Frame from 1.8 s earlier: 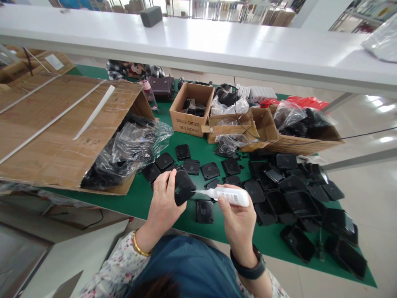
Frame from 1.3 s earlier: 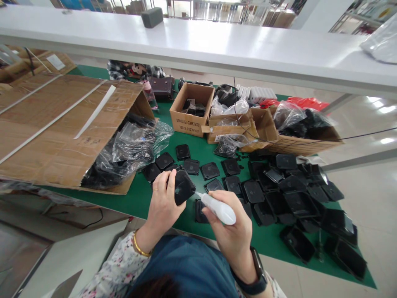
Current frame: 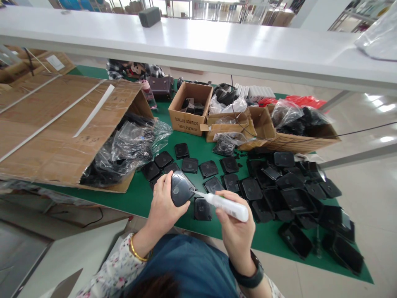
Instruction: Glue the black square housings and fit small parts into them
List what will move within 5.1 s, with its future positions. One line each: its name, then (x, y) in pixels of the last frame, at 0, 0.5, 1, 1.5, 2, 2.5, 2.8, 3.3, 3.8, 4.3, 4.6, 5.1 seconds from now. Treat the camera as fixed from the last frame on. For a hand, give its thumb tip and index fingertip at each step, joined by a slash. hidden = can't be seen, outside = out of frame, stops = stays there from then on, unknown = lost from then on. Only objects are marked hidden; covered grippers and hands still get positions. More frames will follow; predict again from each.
white glue bottle: (228, 207) (263, 203) (254, 201) (247, 195) (220, 189) (218, 187) (218, 187) (214, 190) (202, 203) (191, 229) (212, 215) (211, 201)
black square housing: (181, 188) (185, 202) stops
black square housing: hidden (159, 185) (164, 194) (172, 201) (170, 186) (170, 183) (171, 182) (170, 184) (170, 184) (171, 184) (170, 187) (167, 189)
left hand: (184, 199)/(173, 172) (188, 211)/(187, 190) (159, 204)/(162, 189) (162, 210)/(177, 192) (170, 196)/(166, 171) (171, 191)/(166, 166) (173, 191)/(166, 166) (171, 191)/(165, 167) (171, 192)/(165, 168) (174, 196)/(162, 169) (174, 199)/(161, 171) (170, 200)/(159, 172)
right hand: (218, 207)/(225, 196) (260, 199)/(262, 197) (253, 197)/(253, 194) (248, 192)/(248, 190) (224, 186)/(222, 185) (217, 184)/(218, 181) (217, 185)/(218, 181) (205, 191)/(212, 183) (192, 202)/(196, 192) (188, 226)/(186, 216) (198, 215)/(206, 204) (201, 202)/(208, 191)

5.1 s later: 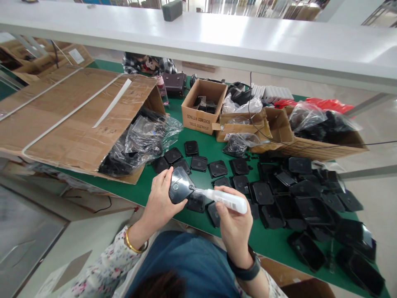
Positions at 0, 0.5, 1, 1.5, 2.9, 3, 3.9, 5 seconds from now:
white glue bottle: (228, 201) (262, 197) (263, 199) (249, 185) (241, 187) (241, 188) (202, 210) (209, 217)
black square housing: (180, 185) (179, 193) stops
black square housing: (160, 165) (160, 165) (158, 166) (179, 177) (187, 179) (187, 179) (182, 180) (182, 183)
left hand: (183, 196)/(173, 168) (177, 199)/(173, 180) (165, 170)/(161, 159) (170, 170)/(182, 170) (174, 173)/(185, 171) (174, 173)/(184, 171) (170, 176)/(186, 172) (170, 178)/(186, 174)
right hand: (217, 200)/(225, 190) (257, 194)/(258, 191) (260, 195)/(261, 192) (254, 183)/(251, 181) (235, 185)/(239, 179) (231, 186)/(238, 179) (203, 207)/(197, 194) (202, 213)/(206, 206)

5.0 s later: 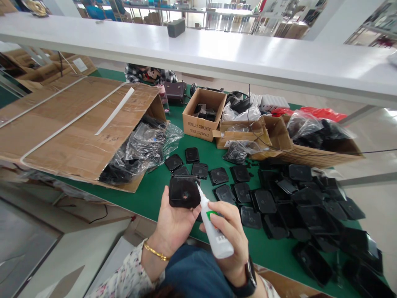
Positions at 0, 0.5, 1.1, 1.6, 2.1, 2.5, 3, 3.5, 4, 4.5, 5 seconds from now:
white glue bottle: (215, 229) (221, 217) (255, 198) (267, 202) (269, 204) (268, 202) (246, 189) (252, 191) (257, 196) (246, 206) (212, 230)
black square housing: (184, 192) (180, 191) (158, 193) (163, 182) stops
black square housing: (174, 162) (174, 162) (174, 162) (175, 157) (178, 157) (185, 154) (195, 173) (199, 175) (202, 176) (201, 177) (195, 177)
left hand: (172, 187)/(188, 183) (170, 187)/(183, 183) (159, 182)/(155, 190) (178, 165)/(178, 152) (182, 164)/(177, 151) (186, 164)/(182, 147) (193, 186)/(190, 156) (196, 187)/(195, 156) (200, 186)/(200, 157) (199, 185)/(198, 160) (197, 189)/(187, 159)
right hand: (208, 225)/(213, 219) (208, 214)/(217, 206) (251, 194)/(254, 192) (266, 197)/(266, 197) (269, 198)/(270, 197) (271, 199)/(268, 198) (248, 186)/(246, 183) (251, 189)/(250, 185) (244, 194)/(252, 186) (229, 202)/(238, 192) (212, 225)/(208, 216)

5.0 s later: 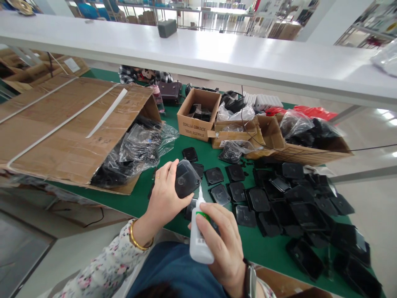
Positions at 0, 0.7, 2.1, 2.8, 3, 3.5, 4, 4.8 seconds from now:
white glue bottle: (201, 232) (223, 219) (254, 194) (235, 188) (236, 188) (234, 188) (222, 191) (203, 210)
black square housing: (186, 179) (181, 180) (170, 153) stops
left hand: (190, 190)/(179, 161) (185, 193)/(175, 164) (183, 181)/(180, 163) (189, 183)/(185, 157) (189, 183)/(184, 158) (189, 181)/(184, 157) (187, 179)/(182, 156) (187, 183)/(178, 159)
right hand: (202, 226)/(196, 218) (209, 215)/(218, 207) (257, 191)/(256, 192) (235, 185)/(234, 183) (234, 186)/(235, 183) (229, 186)/(234, 182) (209, 191)/(216, 180) (198, 209)/(200, 197)

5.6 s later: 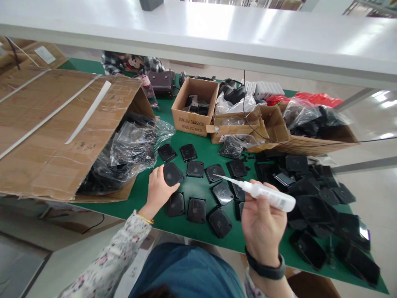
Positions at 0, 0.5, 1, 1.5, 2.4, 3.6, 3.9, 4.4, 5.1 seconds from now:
white glue bottle: (270, 196) (323, 225) (297, 214) (265, 198) (268, 199) (231, 248) (245, 250) (261, 226) (328, 230)
black square housing: (195, 169) (197, 168) (203, 167) (210, 181) (211, 181) (206, 184) (203, 185) (201, 185) (207, 172)
left hand: (177, 183)/(166, 166) (201, 171)/(189, 162) (204, 176)/(198, 156) (207, 188)/(208, 163) (208, 189)/(207, 162) (209, 191)/(197, 163) (207, 195)/(194, 164) (205, 194)/(193, 164) (197, 159)/(191, 143)
right hand: (259, 194)/(265, 187) (323, 220)/(323, 219) (304, 212)/(298, 210) (267, 195)/(263, 191) (264, 198)/(265, 191) (228, 241)/(230, 237) (229, 239)/(245, 238) (241, 221)/(255, 212) (331, 224)/(329, 223)

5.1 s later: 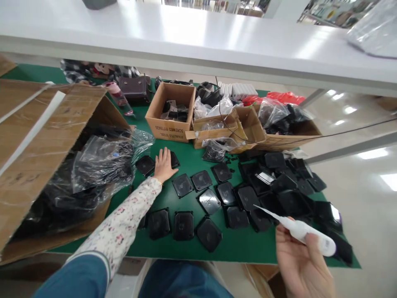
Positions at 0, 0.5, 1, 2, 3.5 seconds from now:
white glue bottle: (310, 237) (264, 216) (248, 216) (253, 252) outside
black square housing: (171, 160) (181, 177) (183, 197) (180, 206) (180, 207)
left hand: (179, 169)/(171, 153) (186, 186)/(177, 161) (188, 209)/(177, 179) (187, 218)/(172, 189) (188, 227)/(170, 190)
right hand: (311, 230)/(309, 229) (271, 214)/(266, 211) (250, 213)/(246, 206) (232, 253)/(244, 232) outside

